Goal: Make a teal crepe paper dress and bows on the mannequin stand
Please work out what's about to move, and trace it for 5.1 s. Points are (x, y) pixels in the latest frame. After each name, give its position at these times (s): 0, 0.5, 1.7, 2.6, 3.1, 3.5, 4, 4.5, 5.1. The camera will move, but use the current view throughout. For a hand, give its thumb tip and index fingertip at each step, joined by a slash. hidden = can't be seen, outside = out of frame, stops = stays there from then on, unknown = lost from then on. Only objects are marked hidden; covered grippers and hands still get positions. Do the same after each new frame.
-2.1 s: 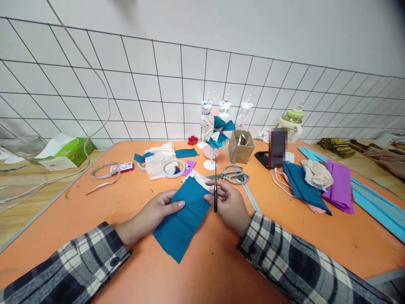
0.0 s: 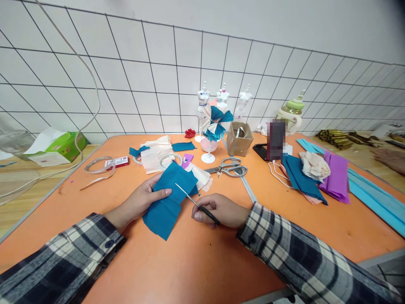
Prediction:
left hand: (174, 190)/(177, 174) (173, 190)/(177, 174) (174, 190)/(177, 175) (174, 193)/(177, 182) (175, 193)/(177, 182) (175, 195)/(178, 183) (175, 194)/(178, 182) (175, 195)/(178, 185) (175, 197)/(179, 186)
right hand: (191, 218)/(197, 220) (192, 217)/(196, 219) (192, 216)/(196, 219) (190, 222)/(198, 221) (190, 219)/(197, 221) (189, 219)/(197, 221) (189, 220)/(195, 221) (189, 221)/(196, 222) (188, 228)/(198, 223)

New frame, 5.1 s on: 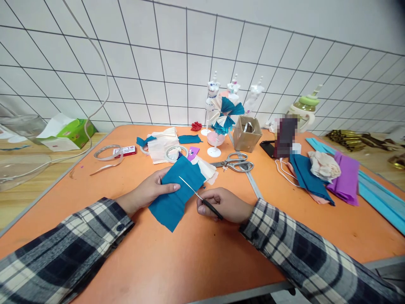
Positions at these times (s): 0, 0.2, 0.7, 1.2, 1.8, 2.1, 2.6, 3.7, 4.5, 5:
teal crepe paper sheet: (176, 192) (175, 191) (176, 194) (175, 194) (175, 196) stops
left hand: (181, 187)/(185, 177) (181, 182)/(187, 171) (183, 184)/(187, 170) (182, 185)/(186, 171) (184, 186)/(187, 175) (183, 186)/(188, 172) (184, 189)/(190, 175) (184, 187)/(190, 170) (184, 188)/(190, 168) (184, 185)/(189, 165)
right hand: (194, 216)/(204, 213) (194, 217)/(204, 213) (194, 215)/(203, 214) (194, 218)/(202, 214) (193, 218)/(203, 215) (193, 219)/(199, 215) (192, 218)/(197, 214) stops

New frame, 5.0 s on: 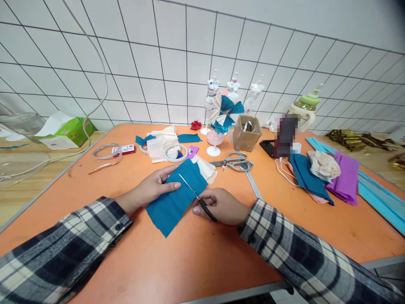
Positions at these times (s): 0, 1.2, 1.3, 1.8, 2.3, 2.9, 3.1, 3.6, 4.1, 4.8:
teal crepe paper sheet: (175, 198) (177, 198) (177, 198) (176, 195) (176, 194) (176, 197) (175, 197) (173, 208) stops
left hand: (183, 184)/(189, 164) (183, 180)/(187, 161) (183, 180)/(186, 160) (184, 179)/(186, 165) (183, 178)/(186, 161) (184, 182)/(186, 160) (184, 182)/(185, 158) (183, 187)/(183, 183) (184, 191)/(184, 188) (185, 193)/(182, 193)

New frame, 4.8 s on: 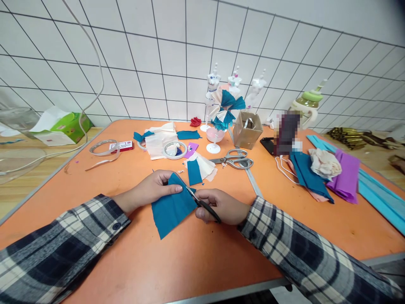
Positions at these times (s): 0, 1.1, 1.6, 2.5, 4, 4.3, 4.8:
teal crepe paper sheet: (173, 206) (170, 212) (170, 211) (169, 212) (166, 220) stops
left hand: (184, 191)/(181, 191) (184, 195)/(181, 194) (186, 195)/(181, 195) (186, 197)/(181, 197) (187, 202)/(183, 204) stops
right hand: (193, 214)/(200, 212) (192, 218)/(199, 212) (191, 221)/(199, 213) (189, 222)/(196, 214) (190, 216)/(196, 216) (189, 221)/(196, 216) (187, 224)/(196, 216)

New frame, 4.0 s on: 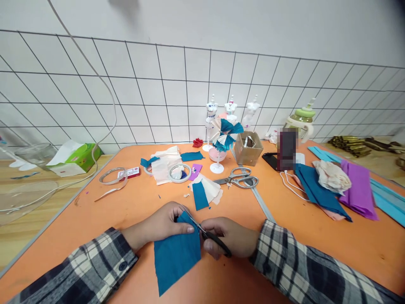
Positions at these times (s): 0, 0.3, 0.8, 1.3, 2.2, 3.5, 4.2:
teal crepe paper sheet: (177, 253) (178, 252) (178, 254) (177, 256) (177, 254) (184, 238) (197, 219)
black-handled scissors: (204, 232) (204, 233) (203, 233) (203, 234) (203, 227) (214, 209) (226, 197)
left hand: (196, 231)/(192, 233) (197, 230)/(193, 230) (197, 232)/(195, 232) (198, 232)/(196, 233) (198, 231)/(198, 230) (194, 216)/(193, 184) (193, 214)/(201, 208)
right hand: (201, 249)/(207, 247) (201, 256)/(207, 247) (199, 258)/(207, 247) (198, 262)/(206, 247) (197, 250)/(203, 239) (203, 227)/(208, 208) (208, 215)/(217, 200)

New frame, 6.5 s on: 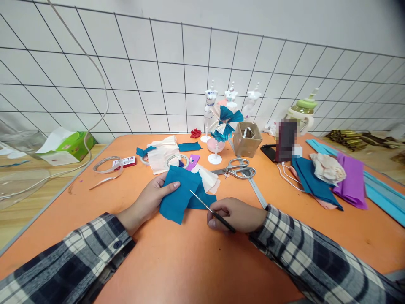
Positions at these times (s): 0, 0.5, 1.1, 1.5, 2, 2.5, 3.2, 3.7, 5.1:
left hand: (182, 184)/(184, 177) (184, 195)/(187, 180) (183, 183)/(187, 179) (183, 184)/(187, 181) (183, 186)/(187, 183) (184, 185)/(187, 185) (184, 187)/(187, 188) stops

